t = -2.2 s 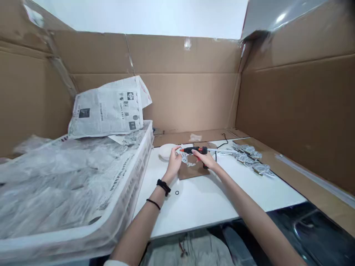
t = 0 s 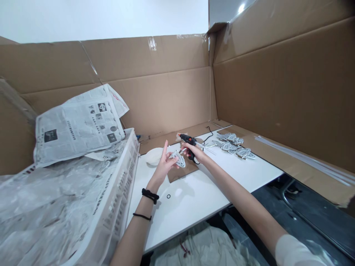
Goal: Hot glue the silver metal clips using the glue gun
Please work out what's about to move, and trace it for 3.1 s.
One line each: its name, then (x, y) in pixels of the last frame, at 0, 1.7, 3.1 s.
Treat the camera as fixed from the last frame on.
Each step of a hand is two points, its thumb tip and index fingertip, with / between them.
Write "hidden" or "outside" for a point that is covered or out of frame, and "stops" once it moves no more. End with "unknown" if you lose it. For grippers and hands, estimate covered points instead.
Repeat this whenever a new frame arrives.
black and orange hot glue gun: (189, 140) (185, 143) (183, 147)
left hand: (178, 158)/(166, 142) (155, 148)/(163, 146) (155, 148)/(163, 147)
right hand: (183, 144)/(182, 149) (179, 152)/(182, 153) (178, 156)/(179, 156)

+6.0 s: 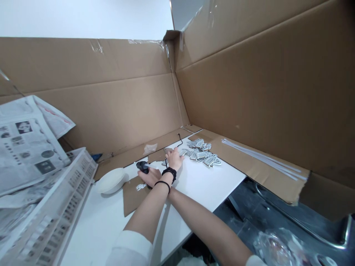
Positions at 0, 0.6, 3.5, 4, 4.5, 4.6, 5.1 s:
black and orange hot glue gun: hidden hidden (139, 172) (142, 172) (145, 168) (145, 167) (138, 178)

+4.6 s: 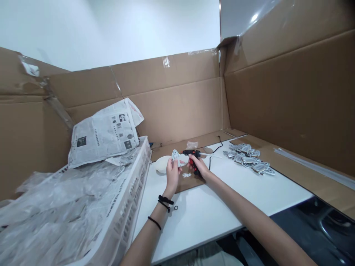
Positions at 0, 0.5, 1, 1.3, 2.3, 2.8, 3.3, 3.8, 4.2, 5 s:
black and orange hot glue gun: (193, 154) (188, 161) stops
silver metal clip: (176, 157) (171, 160) (172, 160) (171, 160) (172, 159) (171, 162) (174, 162) (167, 160) (169, 159) (171, 159)
left hand: (178, 157)/(179, 158) (173, 160)/(173, 162) (175, 161)/(175, 162) (175, 162)/(175, 162) (174, 162)/(175, 161) (172, 163)/(174, 168) (172, 163)/(172, 165) (165, 159)/(164, 163) (170, 161)/(168, 158) (173, 161)/(173, 158)
right hand: (189, 153)/(188, 162) (183, 163)/(183, 164) (184, 164)/(188, 169) (185, 163)/(189, 169) (185, 162)/(187, 168) (183, 163)/(189, 168) (186, 159)/(191, 167) (186, 161)/(187, 166) (183, 165)/(186, 169) (184, 163)/(189, 168)

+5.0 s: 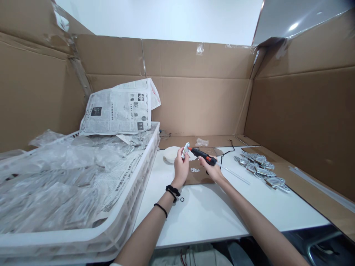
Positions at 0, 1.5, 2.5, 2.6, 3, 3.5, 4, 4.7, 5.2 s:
black and orange hot glue gun: (204, 157) (205, 156) (205, 156) (205, 156) (204, 156) (206, 156) (209, 153) (215, 149) (215, 148)
left hand: (186, 153)/(186, 149) (187, 153)/(186, 149) (185, 153)/(184, 150) (185, 153)/(184, 152) (185, 152)/(184, 152) (185, 153)/(183, 152) (182, 150)/(183, 151) (179, 147)/(182, 149) (184, 148)/(185, 155)
right hand: (199, 157)/(201, 164) (199, 156)/(204, 164) (199, 156)/(203, 164) (200, 156)/(203, 164) (199, 156)/(203, 164) (200, 156)/(203, 163) (204, 152)/(204, 160) (211, 147)/(209, 157) (211, 146)/(209, 157)

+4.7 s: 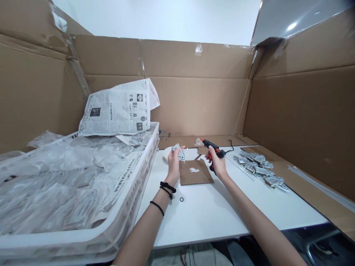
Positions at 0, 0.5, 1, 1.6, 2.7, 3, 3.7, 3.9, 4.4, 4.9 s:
black and orange hot glue gun: (214, 149) (214, 148) (205, 154) stops
silver metal clip: (180, 153) (185, 155) (185, 155) stops
left hand: (178, 147)/(181, 149) (183, 148)/(184, 155) (184, 150)/(184, 152) (186, 151)/(186, 153) stops
right hand: (210, 147)/(208, 157) (210, 146)/(208, 156) (201, 155)/(198, 162) (199, 156)/(197, 163) (200, 156)/(199, 166) stops

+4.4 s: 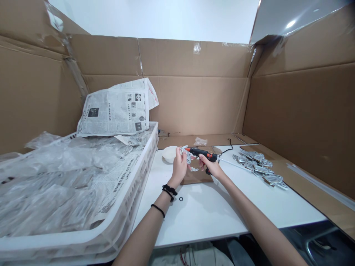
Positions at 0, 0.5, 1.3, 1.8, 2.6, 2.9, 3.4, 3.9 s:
black and orange hot glue gun: (203, 154) (203, 154) (203, 154) (206, 152) (216, 146) (213, 147) (206, 150) hidden
silver metal clip: (186, 155) (186, 156) (186, 156) (188, 158) (194, 169) (194, 165) (191, 157) (193, 158)
left hand: (186, 151)/(185, 150) (186, 152)/(185, 151) (186, 152)/(186, 153) (187, 155)/(188, 155) (194, 168)/(201, 162) (195, 162)/(202, 157) (191, 153)/(190, 145) (193, 155)/(187, 145)
right hand: (199, 155)/(201, 165) (197, 155)/(200, 165) (199, 154)/(200, 164) (201, 152)/(202, 161) (212, 144)/(209, 153) (207, 146)/(206, 151) (198, 154)/(197, 156) unknown

